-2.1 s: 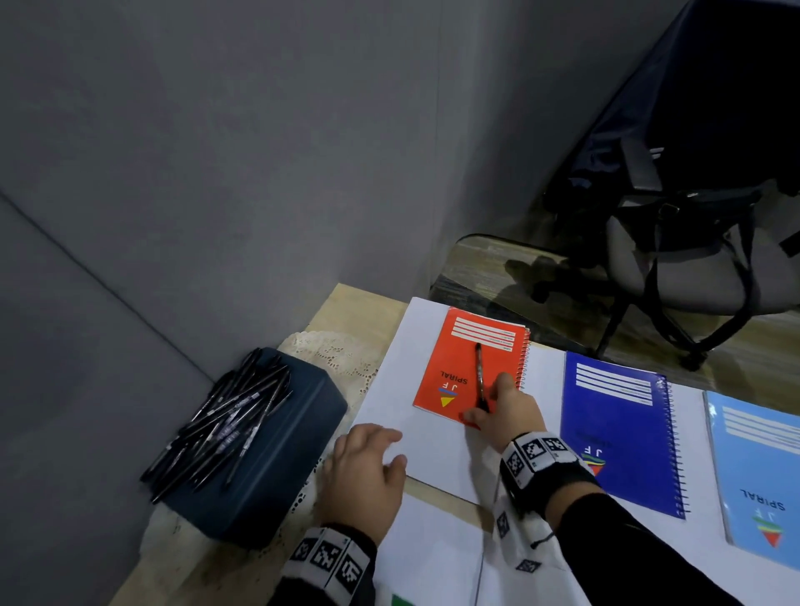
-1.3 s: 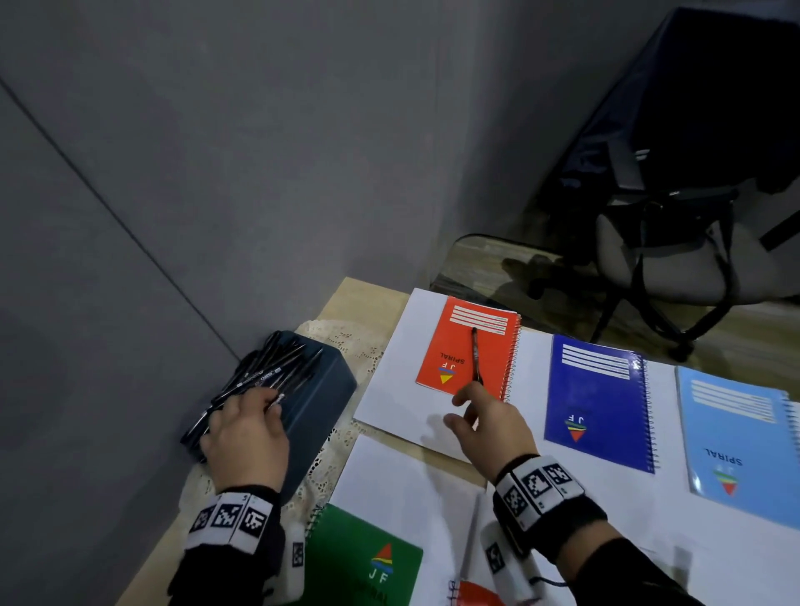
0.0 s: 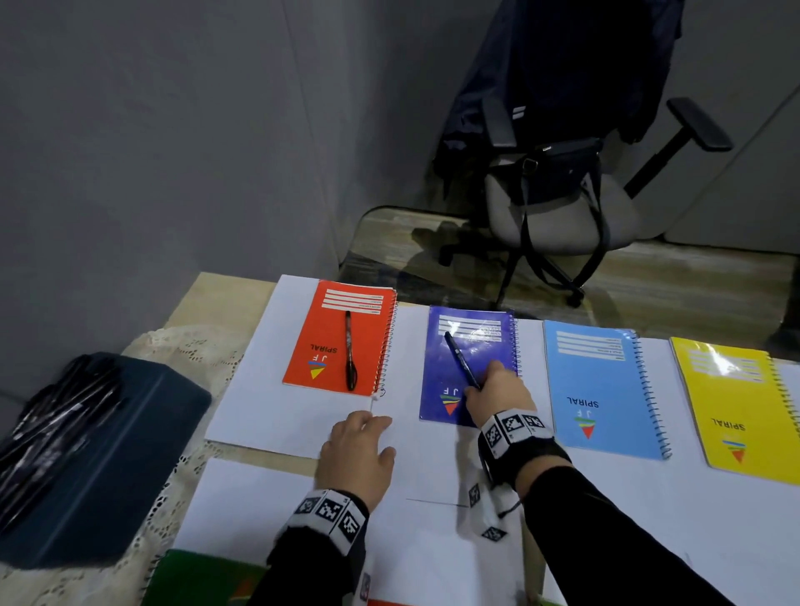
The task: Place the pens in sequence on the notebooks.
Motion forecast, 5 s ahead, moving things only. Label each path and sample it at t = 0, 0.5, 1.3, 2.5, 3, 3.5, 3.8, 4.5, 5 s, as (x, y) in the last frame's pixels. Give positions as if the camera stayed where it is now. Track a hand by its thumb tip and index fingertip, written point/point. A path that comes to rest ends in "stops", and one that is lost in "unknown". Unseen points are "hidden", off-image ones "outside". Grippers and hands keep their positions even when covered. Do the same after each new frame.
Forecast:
black ballpoint pen: hidden hidden hidden (460, 403) (586, 392) (585, 386) (588, 387) (595, 394) (595, 394)
left hand: (391, 438)/(390, 408) (342, 412)/(340, 385) (82, 473)/(71, 455) (457, 418)/(452, 404) (511, 460)/(488, 433) (507, 464)/(485, 414) (500, 460)/(471, 412) (467, 442)/(440, 398) (147, 445)/(149, 419)
right hand: (471, 386)/(486, 376) (443, 394)/(459, 382) (328, 462)/(337, 447) (477, 453)/(475, 442) (598, 430)/(605, 429) (607, 420)/(614, 419) (605, 422)/(618, 419) (543, 423)/(560, 412) (360, 436)/(370, 428)

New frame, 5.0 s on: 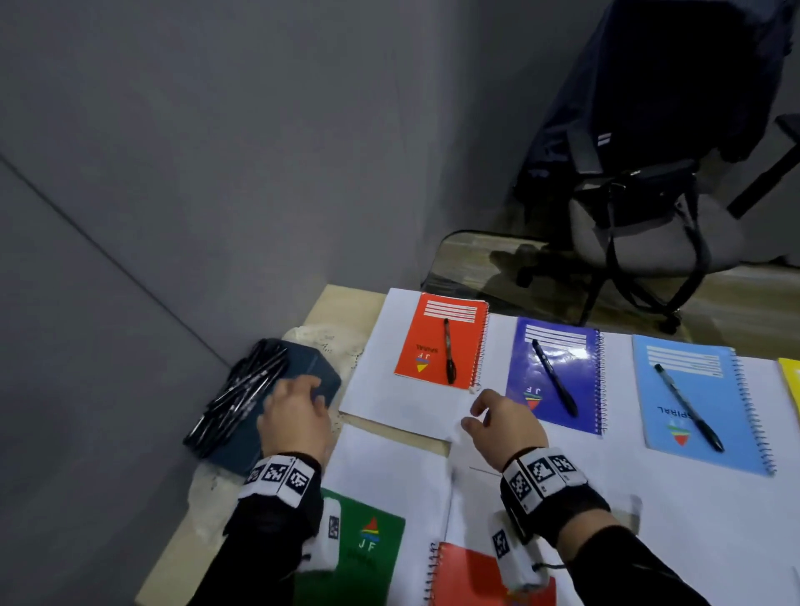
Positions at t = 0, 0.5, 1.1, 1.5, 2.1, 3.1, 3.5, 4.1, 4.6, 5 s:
black ballpoint pen: hidden (279, 395) (496, 408) (662, 437) outside stops
left hand: (316, 401)/(315, 384) (270, 408)/(271, 394) (481, 397)/(498, 387) (673, 422)/(668, 381) (752, 506)/(723, 469) (682, 452)/(663, 412) (471, 396)/(460, 375) (248, 393)/(245, 369) (269, 384)/(262, 380) (276, 370)/(271, 371)
right hand: (467, 414)/(474, 409) (428, 413)/(433, 411) (521, 410)/(510, 391) (717, 459)/(701, 446) outside (782, 467)/(787, 442) (589, 431)/(588, 406) (477, 425)/(477, 411) (461, 412)/(461, 399) (467, 410)/(466, 395)

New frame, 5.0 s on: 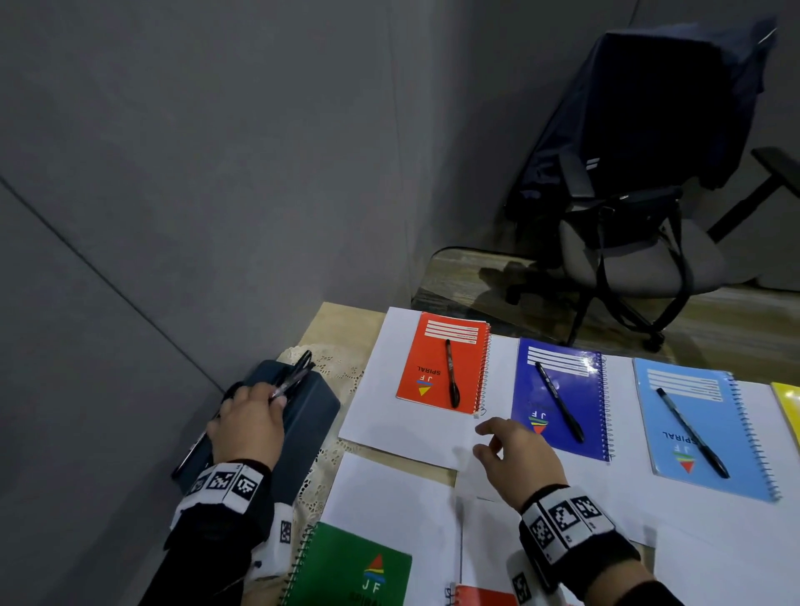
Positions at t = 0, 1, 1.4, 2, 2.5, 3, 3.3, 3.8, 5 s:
black ballpoint pen: (285, 384) (665, 471) (795, 498) outside outside outside stops
black ballpoint pen: (282, 380) (659, 464) (718, 471) outside outside outside outside outside outside
left hand: (275, 397)/(270, 396) (665, 467)/(677, 491) (734, 474)/(739, 490) outside outside outside outside outside outside
right hand: (478, 439)/(476, 423) (702, 449)/(689, 418) outside outside outside outside outside outside outside

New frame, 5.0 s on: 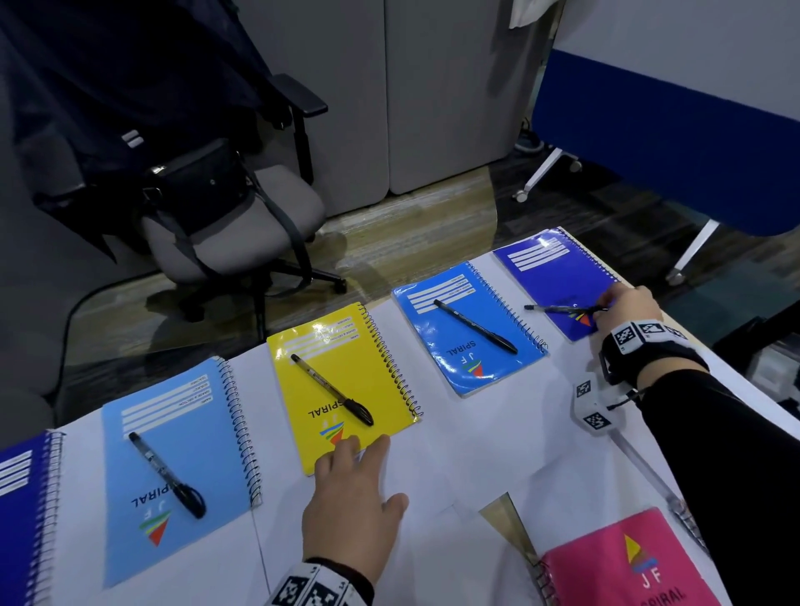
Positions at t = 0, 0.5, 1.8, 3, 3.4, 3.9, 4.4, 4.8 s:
black ballpoint pen: (566, 309) (573, 290) hidden hidden hidden hidden hidden hidden
left hand: (408, 478)/(390, 415) (383, 494)/(371, 431) unknown
right hand: (605, 315)/(602, 309) (567, 316)/(594, 300) outside unknown

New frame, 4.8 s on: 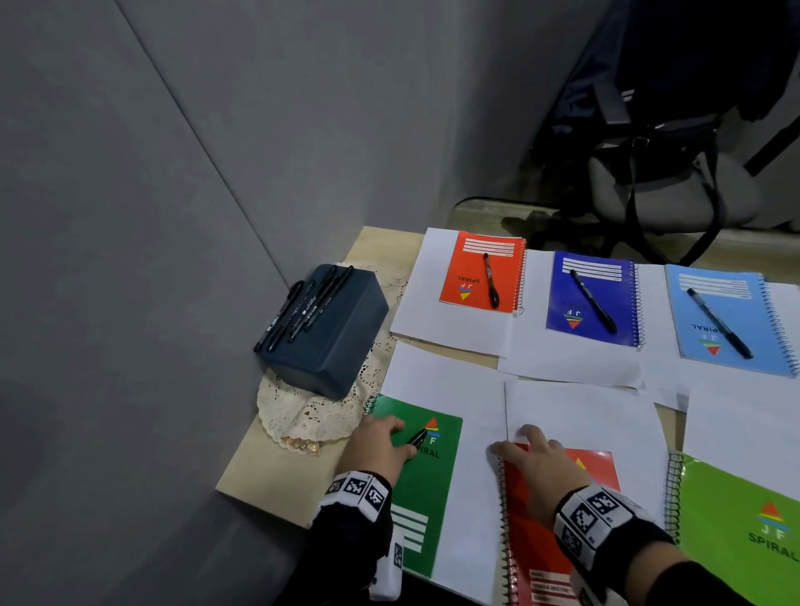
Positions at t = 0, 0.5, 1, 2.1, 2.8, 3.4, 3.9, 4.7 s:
black ballpoint pen: (406, 447) (402, 439) (405, 428) (384, 453) stops
left hand: (413, 442)/(402, 418) (413, 437)/(409, 412) (420, 438)/(407, 403) (644, 495)/(635, 450) (682, 550)/(695, 487) (672, 552)/(691, 490) (692, 534)/(685, 474) (339, 336)/(335, 319)
right hand: (535, 490)/(488, 447) (528, 482)/(489, 430) (533, 500)/(520, 416) outside outside outside outside (565, 404)/(582, 412)

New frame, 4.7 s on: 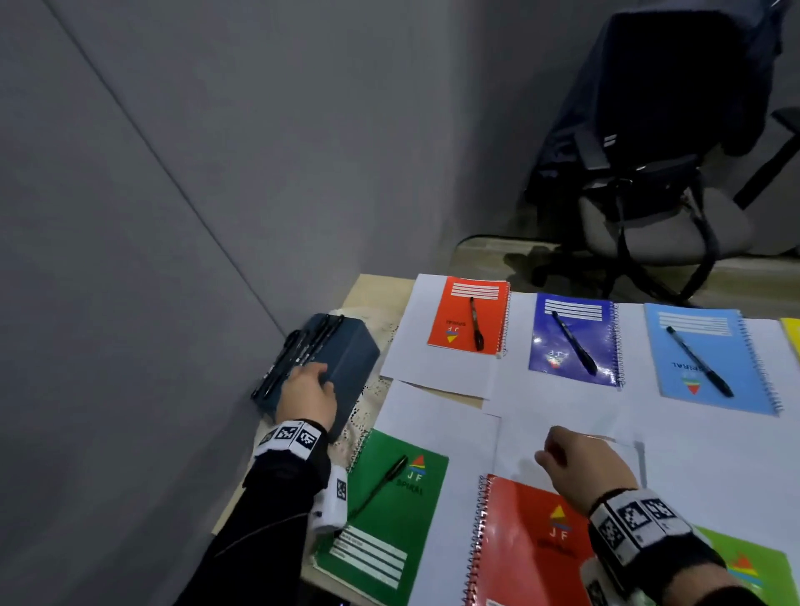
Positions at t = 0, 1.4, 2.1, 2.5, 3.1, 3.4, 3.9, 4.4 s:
black ballpoint pen: hidden (518, 551) (523, 568) stops
black ballpoint pen: hidden hidden hidden hidden (305, 354) (312, 365) (480, 414) (648, 541)
left hand: (326, 383)/(324, 367) (498, 553)/(494, 551) (447, 467)/(442, 469) (315, 380)/(314, 370) (301, 376)/(297, 362) (306, 373)/(304, 373) (469, 414)/(470, 416) (641, 535)/(636, 533)
right hand: (536, 448)/(551, 456) (541, 531)/(523, 523) (549, 502)/(536, 492) (536, 487)/(526, 481) (531, 492)/(514, 479) (526, 492)/(513, 478) (550, 447)/(548, 449) (677, 510)/(681, 503)

